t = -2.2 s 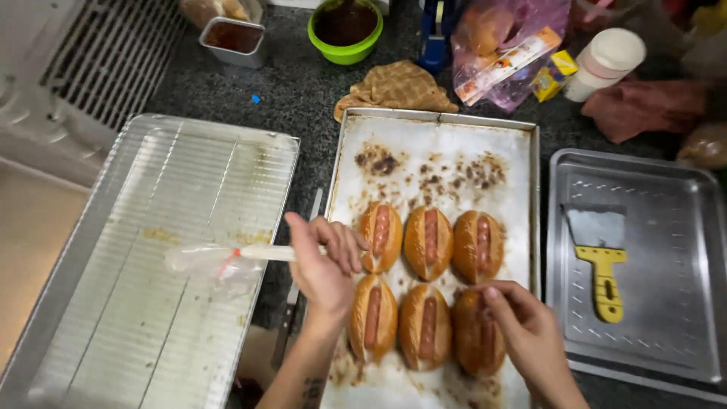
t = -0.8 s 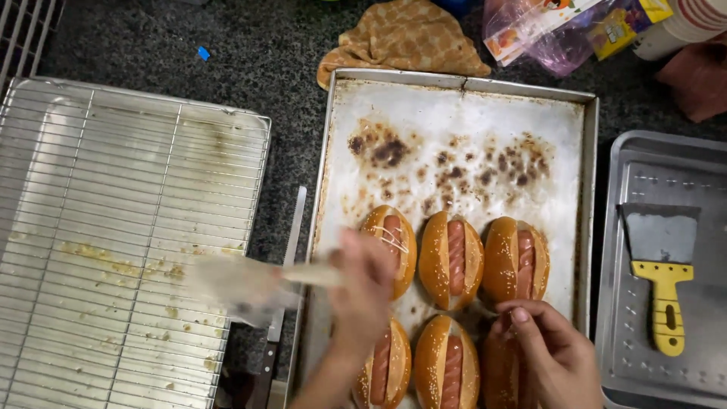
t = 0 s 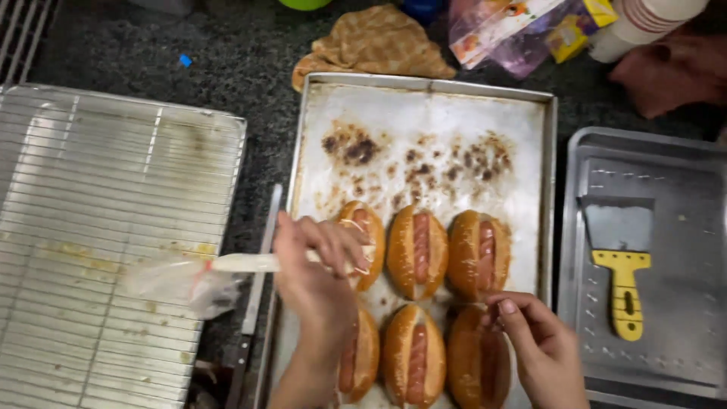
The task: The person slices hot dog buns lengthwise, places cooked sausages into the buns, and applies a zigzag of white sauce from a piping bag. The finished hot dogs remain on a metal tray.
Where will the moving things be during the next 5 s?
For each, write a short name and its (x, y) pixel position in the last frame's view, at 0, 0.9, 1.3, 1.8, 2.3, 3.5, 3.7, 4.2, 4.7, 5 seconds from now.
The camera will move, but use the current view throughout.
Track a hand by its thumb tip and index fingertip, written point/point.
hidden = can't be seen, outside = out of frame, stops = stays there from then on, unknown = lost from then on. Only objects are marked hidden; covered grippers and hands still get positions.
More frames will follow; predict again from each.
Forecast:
clear piping bag of white sauce: (232, 264) (297, 263) (346, 310) (375, 264) (396, 254) (404, 398) (419, 384) outside outside outside
left hand: (283, 224)/(330, 262) (366, 220)/(399, 253) (385, 267)/(410, 300) (427, 222)/(463, 261) (449, 215)/(468, 253) (459, 348)/(491, 394) (471, 340)/(489, 382) (440, 360)/(465, 403) (402, 395)/outside (344, 364)/(395, 397)
right hand: (507, 304)/(488, 304) (532, 305)/(511, 306) (531, 312)/(510, 310) (562, 313)/(536, 315) (573, 318)/(548, 320) (580, 356)/(552, 356) (585, 366)/(558, 368) (576, 377)/(551, 376) (563, 381)/(540, 381) (547, 377)/(524, 379)

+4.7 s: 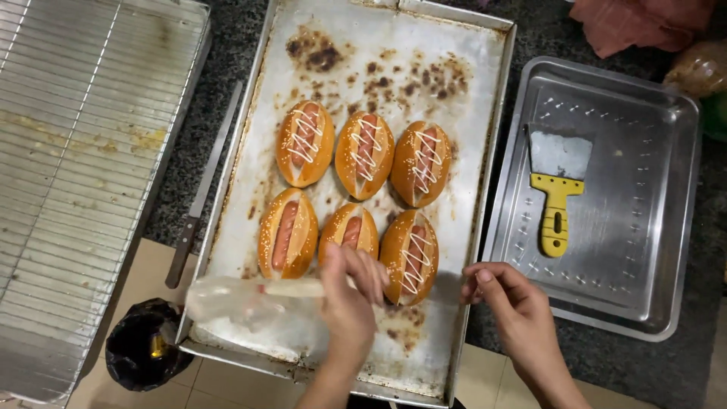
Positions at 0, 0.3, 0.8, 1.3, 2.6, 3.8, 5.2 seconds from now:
clear piping bag of white sauce: (277, 289) (215, 258) (256, 255) (221, 290) (194, 246) (80, 298) (204, 323)
left hand: (323, 251)/(359, 287) (269, 210)/(314, 246) (304, 215)/(328, 253) (279, 253)/(304, 285) (248, 213)/(269, 244) (112, 237)/(152, 290) (348, 248)/(387, 322)
right hand: (483, 272)/(464, 277) (469, 269)/(450, 275) (459, 263)/(441, 270) (444, 261)/(427, 269) (410, 237)/(396, 245) (361, 258)/(351, 253) (704, 273)/(639, 309)

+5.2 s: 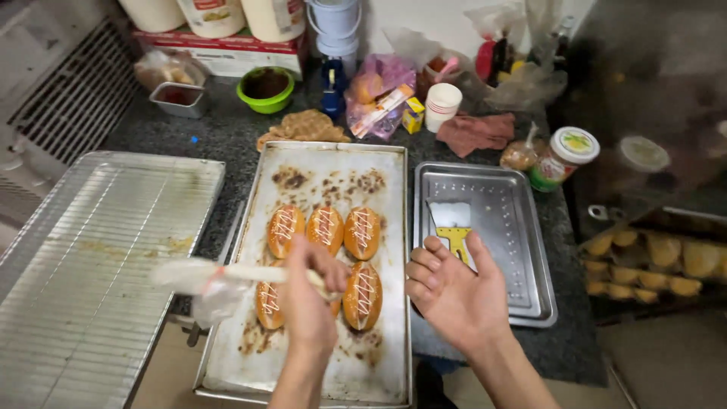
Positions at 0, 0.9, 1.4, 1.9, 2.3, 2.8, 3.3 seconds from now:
clear piping bag of white sauce: (239, 273) (472, 179) (549, 105) hidden hidden hidden hidden
left hand: (301, 239)/(322, 269) (472, 203)/(467, 207) (472, 194)/(465, 175) unknown
right hand: (468, 231)/(441, 250) (510, 224)/(500, 236) (554, 103)/(544, 128) (497, 142)/(493, 148) (433, 219)/(436, 232) (393, 277)/(381, 292) (381, 249)/(358, 253)

